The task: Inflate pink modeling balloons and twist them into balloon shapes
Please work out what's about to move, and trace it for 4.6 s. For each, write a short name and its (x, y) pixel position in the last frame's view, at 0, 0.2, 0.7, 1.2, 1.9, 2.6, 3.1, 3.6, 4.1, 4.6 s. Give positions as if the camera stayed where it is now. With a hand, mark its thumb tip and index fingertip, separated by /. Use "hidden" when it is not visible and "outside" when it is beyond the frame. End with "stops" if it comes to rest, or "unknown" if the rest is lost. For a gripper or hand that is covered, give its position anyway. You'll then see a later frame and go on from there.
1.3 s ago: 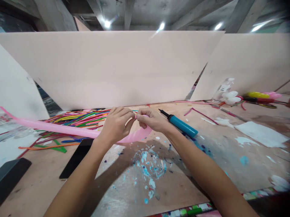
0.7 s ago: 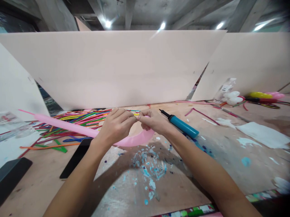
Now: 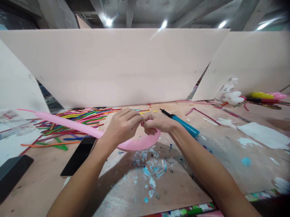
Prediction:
long pink modeling balloon: (93, 131) (93, 132) (77, 144) (71, 148) (80, 128) (86, 130) (86, 112) (84, 126) (87, 135) (88, 131)
left hand: (139, 120)/(142, 122) (142, 120)/(143, 122) (144, 120)/(146, 119) (120, 106)/(121, 106) (123, 124)/(119, 117) (135, 122)/(132, 110) (132, 125)/(137, 118) (137, 131)/(130, 129) (135, 122)/(131, 123) (132, 121)/(129, 112)
right hand: (145, 128)/(149, 131) (146, 128)/(147, 132) (145, 118)/(150, 124) (137, 115)/(139, 122) (181, 94)/(181, 99) (165, 94)/(164, 99) (146, 129)/(145, 126) (148, 126)/(149, 127) (141, 122)/(136, 112) (146, 113)/(147, 102)

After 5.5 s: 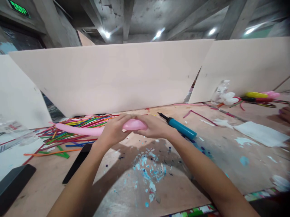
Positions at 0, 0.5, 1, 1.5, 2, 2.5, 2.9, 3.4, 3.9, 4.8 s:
long pink modeling balloon: (96, 131) (119, 111) (97, 85) (101, 89) (165, 98) (163, 102) (165, 114) (146, 111) (145, 106) (147, 108)
left hand: (131, 127)/(134, 116) (122, 117)/(120, 101) (105, 105)/(104, 108) (115, 114)/(131, 115) (128, 127)/(130, 113) (140, 139)/(142, 136) (135, 140)/(150, 155) (136, 136)/(151, 146) (139, 129)/(149, 136) (146, 144)/(149, 140)
right hand: (136, 131)/(132, 119) (140, 117)/(138, 102) (140, 124)/(128, 116) (130, 136)/(129, 130) (137, 112)/(141, 116) (138, 123)/(141, 123) (144, 136)/(139, 128) (148, 122)/(145, 120) (143, 108)/(139, 110) (136, 127)/(137, 124)

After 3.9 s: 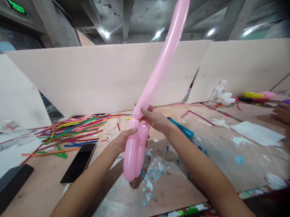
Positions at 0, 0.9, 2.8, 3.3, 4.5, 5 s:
long pink modeling balloon: (143, 105) (144, 108) (130, 105) (128, 107) (132, 117) (124, 114)
left hand: (136, 129)/(146, 135) (143, 143)/(147, 139) (141, 136)/(152, 143) (133, 124)/(148, 139) (140, 120)/(144, 121) (130, 117)/(130, 120)
right hand: (140, 108)/(137, 110) (133, 126)/(135, 124) (134, 118)/(130, 116) (134, 112)/(130, 116) (135, 111)/(131, 113) (138, 133)/(133, 124)

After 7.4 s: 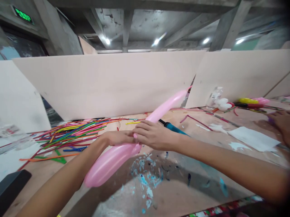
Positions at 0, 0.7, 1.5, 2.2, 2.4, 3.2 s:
long pink modeling balloon: (131, 148) (149, 131) (110, 53) (110, 106) (116, 99) (118, 105)
left hand: (138, 140)/(142, 140) (136, 121)/(144, 114) (108, 63)/(137, 77) (126, 106)/(129, 105) (137, 113)/(135, 109) (137, 115)/(135, 109)
right hand: (141, 140)/(139, 138) (140, 118)/(140, 124) (130, 86)/(127, 87) (129, 121)/(128, 121) (137, 115)/(136, 115) (140, 111)/(138, 111)

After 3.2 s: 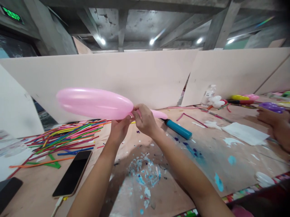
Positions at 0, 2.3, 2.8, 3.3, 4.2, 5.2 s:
long pink modeling balloon: (111, 106) (116, 76) (96, 80) (85, 79) hidden (100, 88)
purple balloon flower: (272, 107) (174, 106) (135, 111) (130, 104) (139, 101) (135, 105)
left hand: (131, 115)/(129, 110) (116, 110)/(107, 121) (105, 109)/(102, 119) (101, 108)/(102, 116) unknown
right hand: (134, 111)/(132, 112) (174, 107)/(176, 104) (142, 109)/(139, 101) (140, 115)/(136, 106) (146, 107)/(144, 108) (143, 112)/(142, 111)

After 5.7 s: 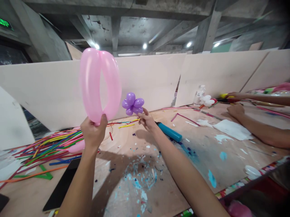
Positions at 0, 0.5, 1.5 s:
right hand: (138, 114)/(139, 109) (137, 115)/(138, 105) (145, 113)/(142, 108)

